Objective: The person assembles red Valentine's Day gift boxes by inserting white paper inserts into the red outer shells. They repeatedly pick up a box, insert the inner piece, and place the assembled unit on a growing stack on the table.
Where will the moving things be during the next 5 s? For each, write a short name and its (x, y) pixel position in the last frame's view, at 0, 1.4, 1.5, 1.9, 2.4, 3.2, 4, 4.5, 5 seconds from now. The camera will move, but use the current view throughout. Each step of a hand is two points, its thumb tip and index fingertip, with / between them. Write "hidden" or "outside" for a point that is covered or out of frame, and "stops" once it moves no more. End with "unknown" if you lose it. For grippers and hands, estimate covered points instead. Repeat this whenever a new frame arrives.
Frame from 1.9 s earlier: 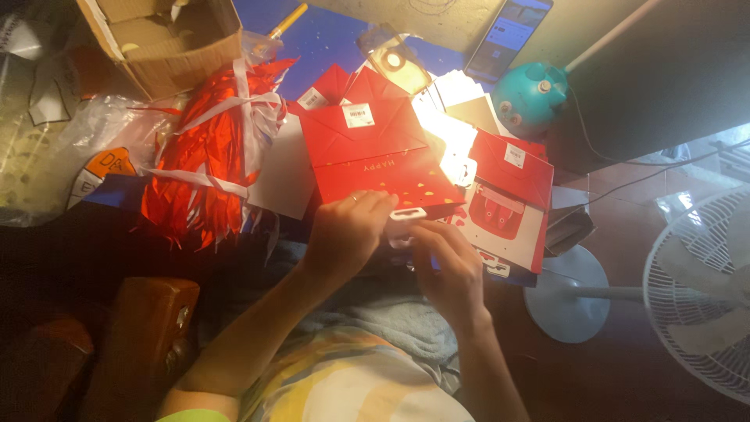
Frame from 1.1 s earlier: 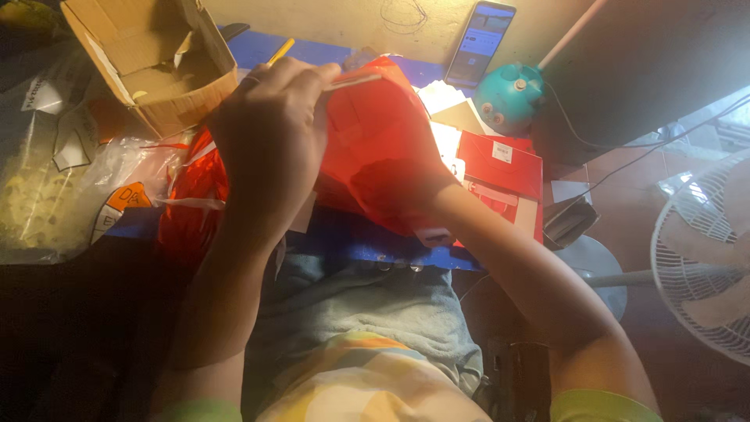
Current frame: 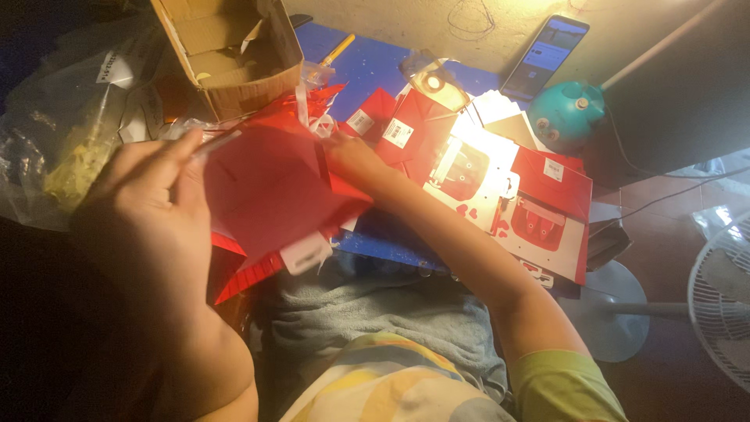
red gift bag with gold hearts: (275, 193) (368, 173) (368, 157) (424, 192) (420, 181) (461, 148) (460, 197) (452, 203) (447, 209)
left hand: (201, 153)/(193, 133) (314, 159)/(323, 138) (335, 161)/(349, 138) (379, 165)/(399, 137) (365, 164)/(383, 137) (417, 178)/(435, 157) (413, 184)/(393, 128) (403, 175)/(395, 146) (397, 178)/(396, 161)
right hand: (329, 159)/(327, 154) (449, 166)/(437, 161) (436, 167)/(429, 159) (390, 164)/(388, 160) (387, 173)/(386, 164) (533, 205)/(534, 190) (493, 175)/(518, 139) (490, 188)/(505, 156) (486, 186)/(484, 169)

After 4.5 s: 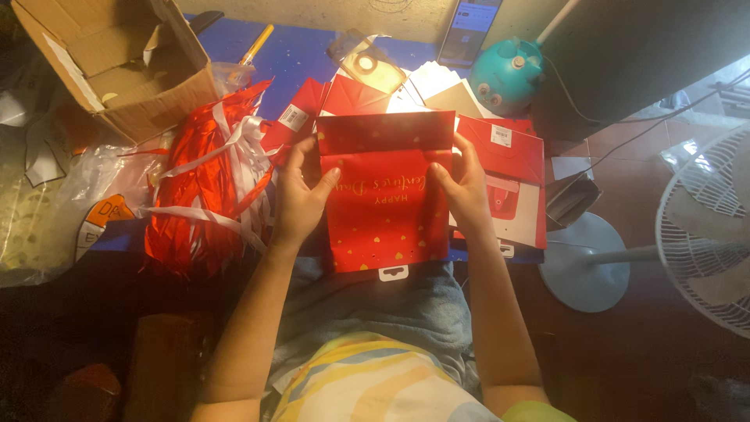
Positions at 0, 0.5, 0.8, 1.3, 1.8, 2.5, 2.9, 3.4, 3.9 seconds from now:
red gift bag with gold hearts: (387, 191) (386, 198) (384, 197) (398, 196) (529, 168) (497, 176) (510, 180) stops
red and white gift bag with backpack print: (369, 100) (369, 100) (369, 100) (369, 100) (369, 100) (369, 100) (393, 139) (428, 155) (376, 174)
left hand: (339, 169)/(325, 139) (337, 172)/(333, 155) (326, 184)/(321, 156) (339, 179)/(332, 149) (433, 207)/(443, 184) (442, 196)/(424, 155) (410, 184)/(408, 167) (391, 171)/(391, 162) (293, 122)/(294, 102)
right hand: (433, 167)/(444, 130) (431, 165)/(427, 147) (445, 166)/(457, 138) (447, 193)/(467, 163) (574, 193)/(589, 170) (538, 188)/(544, 173) (477, 180)/(475, 165) (400, 202)/(412, 190) (363, 190)/(354, 179)

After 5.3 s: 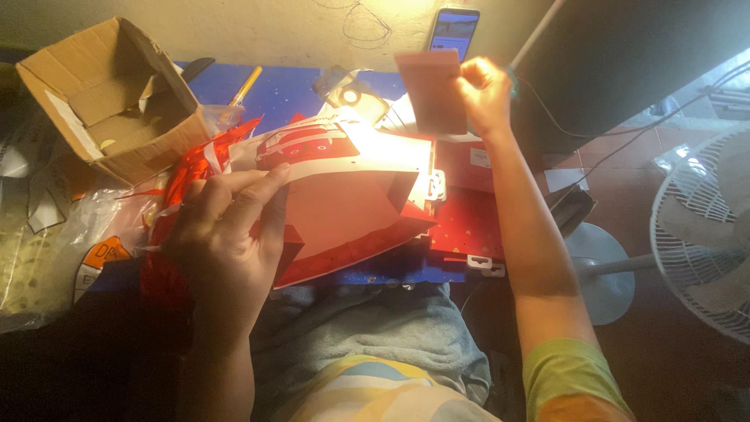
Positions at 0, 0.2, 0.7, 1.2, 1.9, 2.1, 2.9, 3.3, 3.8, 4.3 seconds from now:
red and white gift bag with backpack print: (342, 199) (348, 204) (354, 210) (361, 212) (386, 224) (396, 199) (382, 197) (359, 197) (374, 212) (374, 213)
white cardboard insert with brown back: (436, 96) (464, 97) (472, 167) (536, 195) hidden hidden hidden hidden hidden hidden
white cardboard insert: (424, 61) (453, 46) (463, 113) (471, 167) stops
left hand: (288, 188)/(283, 170) (291, 189)/(286, 173) (298, 191)/(295, 175) (315, 174)/(314, 159) (353, 176)/(370, 162) (352, 162)/(363, 147) (340, 179)/(350, 166) (303, 152)/(302, 131) (328, 183)/(324, 176) (302, 174)/(296, 165)
right hand: (455, 81)/(459, 78) (492, 80)/(493, 78) (493, 143)/(492, 143) (509, 176)/(514, 166) (399, 178)/(401, 182) (382, 157)/(386, 160) (351, 174)/(348, 168) (375, 217)/(367, 201) (391, 244)/(375, 228) (317, 212)/(298, 192)

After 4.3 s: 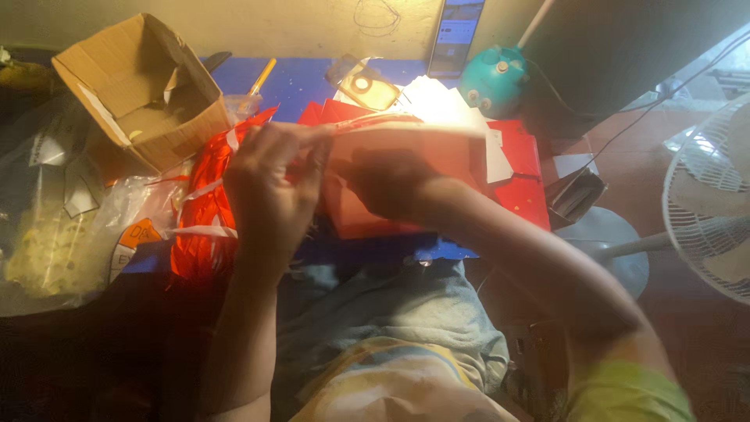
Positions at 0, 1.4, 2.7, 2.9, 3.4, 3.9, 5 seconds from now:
red and white gift bag with backpack print: (398, 173) (391, 201) (386, 203) (394, 211) (382, 208) (361, 211) (373, 197)
left hand: (329, 139)/(325, 130) (320, 191)/(339, 182) (311, 213)/(335, 187) (321, 197)/(321, 176) (337, 189)/(325, 143) (303, 178)/(307, 175) (323, 195)/(324, 163)
right hand: (340, 183)/(321, 165) (433, 194)/(435, 167) (462, 200)/(440, 183) (457, 178)/(452, 161) (435, 182)/(446, 143) (453, 202)/(455, 162) (423, 192)/(429, 165)

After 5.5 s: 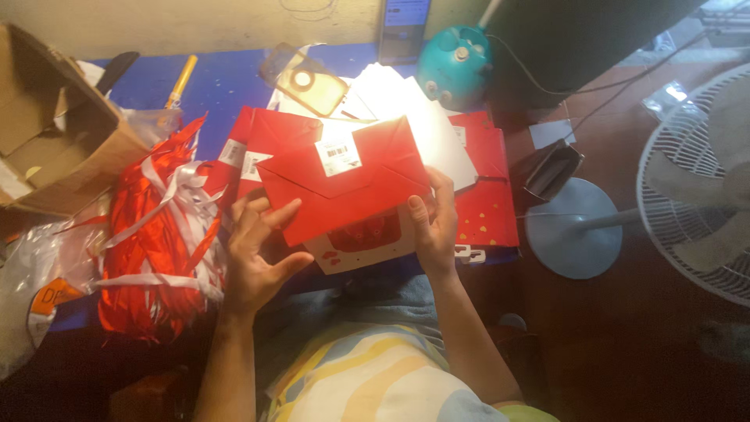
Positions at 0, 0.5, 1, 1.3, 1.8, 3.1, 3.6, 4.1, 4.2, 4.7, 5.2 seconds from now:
red and white gift bag with backpack print: (352, 197) (511, 196) (504, 194) (469, 188) (445, 200) stops
red and white gift bag with backpack print: (299, 135) (299, 135) (299, 135) (299, 135) (299, 135) (260, 220) (233, 223) (174, 244) (181, 229) (181, 231) (138, 277)
white cardboard insert: (443, 143) (443, 143) (444, 119) (428, 108) (427, 137) (378, 135) (361, 149) (361, 149) (361, 149) (394, 127) (370, 142)
left hand: (313, 249)/(294, 204) (416, 185)/(423, 163) (426, 140)/(434, 135) (414, 118)/(404, 90) (393, 136)/(373, 132) (368, 236)/(341, 201) (289, 231)/(287, 234) (148, 189)/(139, 166) (144, 183)/(140, 166) (170, 217)/(154, 175) (187, 230)/(171, 138)
right hand: (412, 197)/(419, 168) (556, 196)/(569, 178) (557, 205)/(567, 188) (526, 182)/(537, 164) (444, 175)/(455, 145) (391, 173)/(393, 159) (319, 264)/(329, 240) (304, 240)/(290, 230) (345, 187)/(326, 177) (399, 152)/(429, 125) (397, 136)/(404, 135)

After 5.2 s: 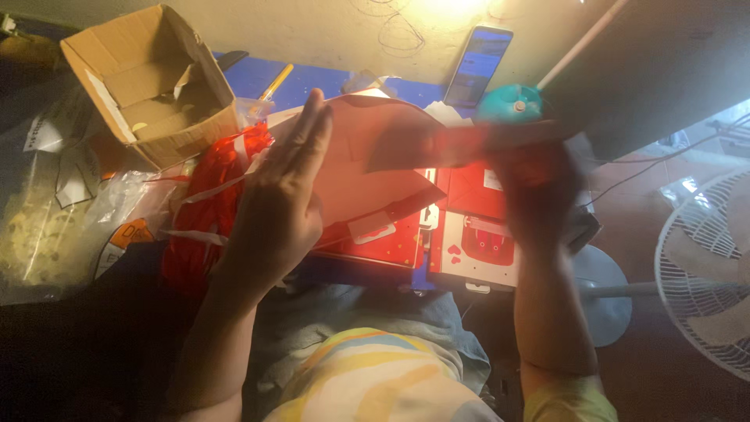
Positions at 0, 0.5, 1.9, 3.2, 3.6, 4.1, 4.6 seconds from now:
red and white gift bag with backpack print: (357, 170) (362, 144) (386, 169) (354, 177) (355, 164) (350, 200) (358, 224)
left hand: (297, 187)/(324, 106) (321, 193)/(370, 125) (322, 206)/(373, 144) (315, 202)/(302, 155) (326, 190)/(311, 147) (305, 190)/(306, 165) (292, 193)/(303, 179)
right hand: (484, 146)/(494, 145) (402, 160)/(397, 154) (358, 171)/(346, 151) (395, 215)/(425, 146) (395, 201)/(418, 153) (405, 214)/(411, 168) (412, 219)/(415, 178)

